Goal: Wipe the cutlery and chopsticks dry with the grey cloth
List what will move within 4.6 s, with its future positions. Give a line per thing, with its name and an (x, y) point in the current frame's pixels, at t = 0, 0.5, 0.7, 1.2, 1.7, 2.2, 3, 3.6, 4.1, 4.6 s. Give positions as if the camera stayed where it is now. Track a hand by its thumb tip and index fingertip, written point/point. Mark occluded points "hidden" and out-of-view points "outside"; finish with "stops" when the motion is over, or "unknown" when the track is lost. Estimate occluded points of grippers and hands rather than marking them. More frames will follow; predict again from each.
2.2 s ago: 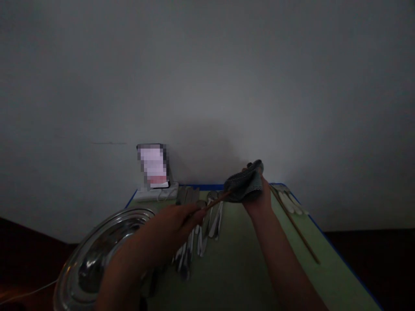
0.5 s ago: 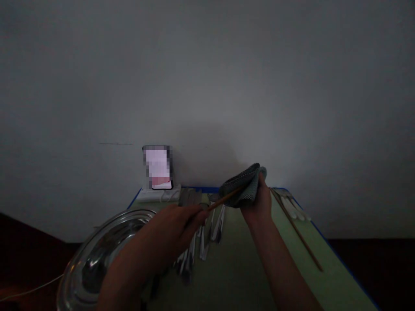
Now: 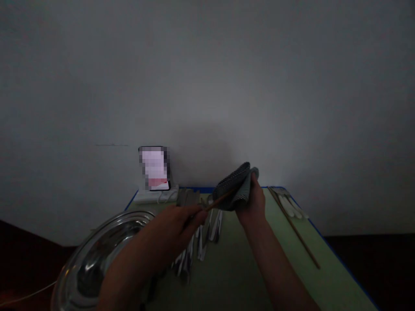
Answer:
grey cloth: (234, 187) (242, 189) (250, 187) (254, 186) (245, 183) (225, 189) (221, 196) (233, 192) (256, 187) hidden
wooden chopstick: (213, 203) (217, 203) (219, 207) (220, 207) (216, 200) (220, 196) (230, 183) (217, 211) (214, 208) (240, 220)
left hand: (206, 214)/(206, 226) (209, 214)/(207, 227) (210, 218)/(211, 226) (202, 227)/(209, 224) (196, 218)/(200, 219) (207, 218)/(208, 225) (210, 223)/(207, 236) (206, 240)/(211, 243) (183, 238)/(181, 249) unknown
right hand: (251, 171)/(244, 173) (257, 170)/(253, 172) (264, 171)/(261, 173) (268, 171)/(263, 173) (261, 165)/(253, 167) (245, 169)/(233, 172) (236, 177)/(221, 184) (251, 170)/(241, 175) (268, 171)/(260, 173) (242, 214)/(232, 214)

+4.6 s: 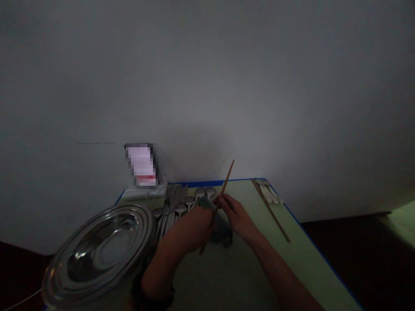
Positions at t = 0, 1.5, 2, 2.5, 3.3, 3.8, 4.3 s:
grey cloth: hidden (218, 224) (214, 219) (235, 205) (237, 204) (244, 200) (243, 202)
wooden chopstick: (218, 204) (268, 215) stops
round metal spoon: (196, 202) (196, 202) (196, 202) (196, 202) (198, 204) (204, 198) (208, 193)
metal spoon: (209, 195) (209, 195) (209, 195) (209, 195) (206, 209) (208, 216) hidden
right hand: (221, 200)/(213, 201) (240, 203)/(243, 205) (223, 217)/(221, 210) (247, 200)/(238, 198) (249, 196)/(242, 191) (256, 197)/(249, 192) (256, 197)/(249, 191)

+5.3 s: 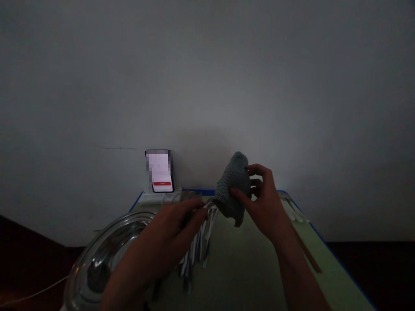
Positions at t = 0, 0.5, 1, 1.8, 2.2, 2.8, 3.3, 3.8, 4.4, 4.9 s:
grey cloth: (233, 187) (234, 208) (249, 201) (247, 196) (263, 205) (260, 194) (241, 203) (257, 243) (257, 234) (231, 219)
round metal spoon: (212, 201) (207, 208) (233, 206) (241, 204) hidden (244, 235) (248, 187) (227, 226) (226, 221) (230, 212)
left hand: (207, 213)/(208, 222) (193, 219)/(184, 237) (210, 213)/(201, 234) (216, 214)/(210, 231) (211, 242)/(207, 262) (219, 256)/(217, 280) (208, 214)/(205, 225) (199, 204)/(201, 211) (194, 197)/(194, 205) (226, 202)/(222, 200)
right hand: (233, 189)/(246, 170) (236, 190)/(233, 183) (245, 183)/(241, 186) (251, 176)/(242, 174) (267, 188)/(252, 182) (270, 172)/(257, 174) (237, 182)/(231, 190) (241, 232)/(238, 239) (239, 226)/(241, 231) (222, 209)/(224, 218)

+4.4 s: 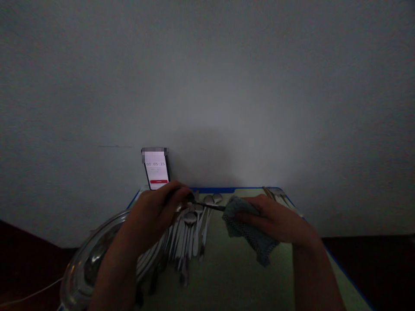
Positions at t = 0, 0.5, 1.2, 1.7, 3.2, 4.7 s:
grey cloth: (248, 225) (225, 213) (239, 186) (243, 206) (248, 230) (258, 185)
round metal spoon: (214, 206) (217, 200) (220, 192) (215, 203) (216, 215) (226, 208)
left hand: (188, 191)/(189, 199) (219, 196)/(216, 194) (214, 205)/(216, 213) (202, 210)/(192, 229) (212, 213)/(194, 232) (208, 232)/(214, 251)
right hand: (232, 218)/(234, 224) (216, 203)/(218, 211) (240, 172)/(242, 165) (233, 195)/(233, 201) (230, 218)/(226, 215) (260, 165)/(249, 167)

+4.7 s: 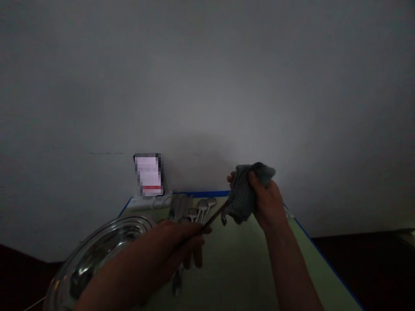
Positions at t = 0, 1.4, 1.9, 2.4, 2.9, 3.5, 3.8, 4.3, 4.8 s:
grey cloth: (247, 190) (215, 196) (233, 188) (243, 223) (226, 193) (223, 192) (224, 195) (226, 196) (217, 198)
round metal spoon: (217, 213) (211, 201) (215, 211) (211, 217) (199, 197) (202, 200) (203, 204) (204, 204) (197, 209)
left hand: (198, 238)/(205, 257) (210, 226)/(206, 244) (209, 228)/(208, 242) (197, 214)/(192, 224) (182, 207)/(182, 220) (190, 207)/(190, 220) (196, 209)/(192, 223) (194, 212)/(193, 226) (188, 217)/(187, 230)
right hand: (249, 171)/(239, 172) (221, 179)/(217, 176) (242, 171)/(236, 168) (232, 216)/(221, 204) (237, 177)/(233, 162) (232, 177)/(230, 172) (226, 180)/(226, 173) (222, 182)/(220, 179) (220, 184)/(212, 186)

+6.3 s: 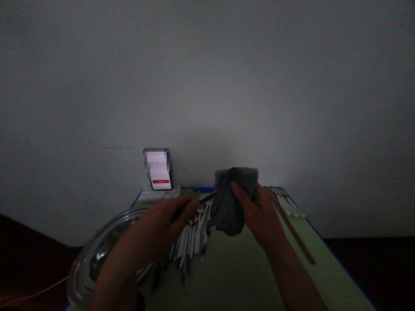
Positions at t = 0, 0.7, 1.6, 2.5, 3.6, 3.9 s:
grey cloth: (232, 200) (245, 220) (236, 199) (251, 209) (256, 212) (252, 217)
round metal spoon: (209, 198) (213, 212) (212, 205) (217, 206) (219, 212) (218, 211)
left hand: (200, 206)/(192, 221) (199, 222)/(181, 241) (212, 208)/(202, 225) (205, 216)/(188, 237) (207, 222)/(187, 244) (203, 220)/(184, 241)
right hand: (232, 184)/(229, 188) (239, 209)/(229, 202) (245, 179)/(229, 176) (248, 206)/(244, 187) (240, 206)/(237, 189) (242, 211)/(234, 187)

